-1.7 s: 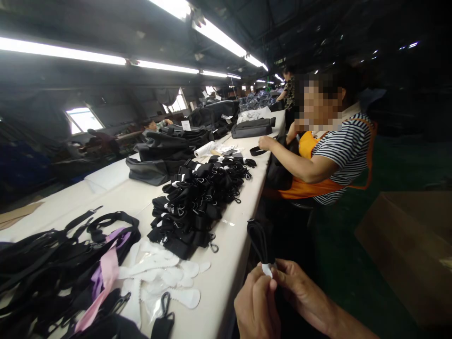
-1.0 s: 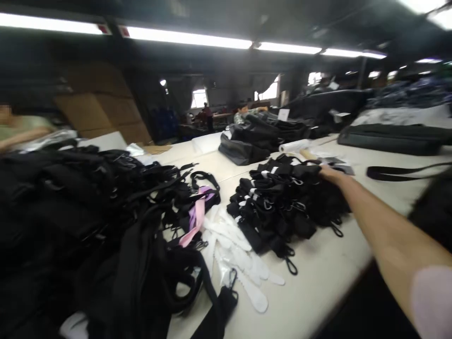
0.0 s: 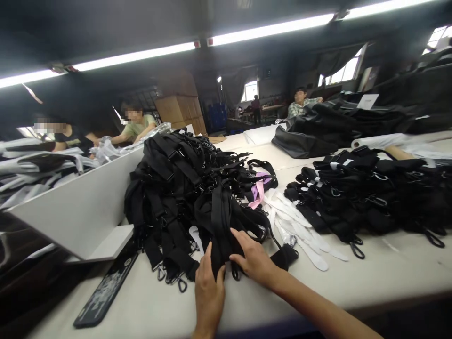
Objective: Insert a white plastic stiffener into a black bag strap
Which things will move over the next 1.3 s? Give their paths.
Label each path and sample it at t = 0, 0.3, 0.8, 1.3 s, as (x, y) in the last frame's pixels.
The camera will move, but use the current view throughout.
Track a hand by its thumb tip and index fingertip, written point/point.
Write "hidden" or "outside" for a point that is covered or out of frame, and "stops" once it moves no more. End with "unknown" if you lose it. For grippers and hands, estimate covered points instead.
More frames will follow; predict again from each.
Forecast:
black bag strap: (220, 221) (220, 214) (240, 200) (278, 299)
left hand: (218, 263)/(210, 244) (216, 266)/(209, 250) (215, 266)/(208, 249) (252, 292)/(246, 266)
right hand: (235, 252)/(231, 227) (217, 233)/(224, 226) (242, 208)/(250, 218) outside

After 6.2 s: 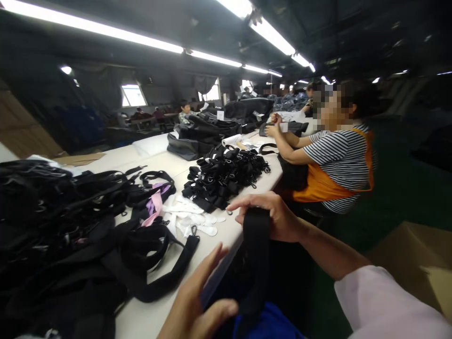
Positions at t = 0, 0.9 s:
black bag strap: (256, 243) (160, 196)
left hand: (239, 302)/(234, 257) (140, 177)/(163, 164)
right hand: (239, 223)/(228, 209) (196, 235)/(183, 238)

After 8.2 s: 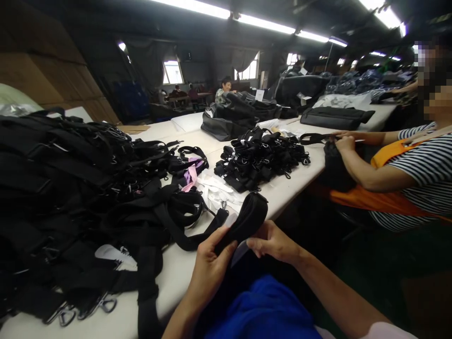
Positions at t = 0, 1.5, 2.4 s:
black bag strap: (244, 222) (241, 295) outside
white plastic stiffener strip: (238, 250) (240, 270) (248, 307)
left hand: (238, 240)/(239, 230) (243, 281)/(246, 276) (240, 296)/(241, 305)
right hand: (245, 244)/(243, 242) (235, 264)/(238, 267) (242, 302)/(249, 305)

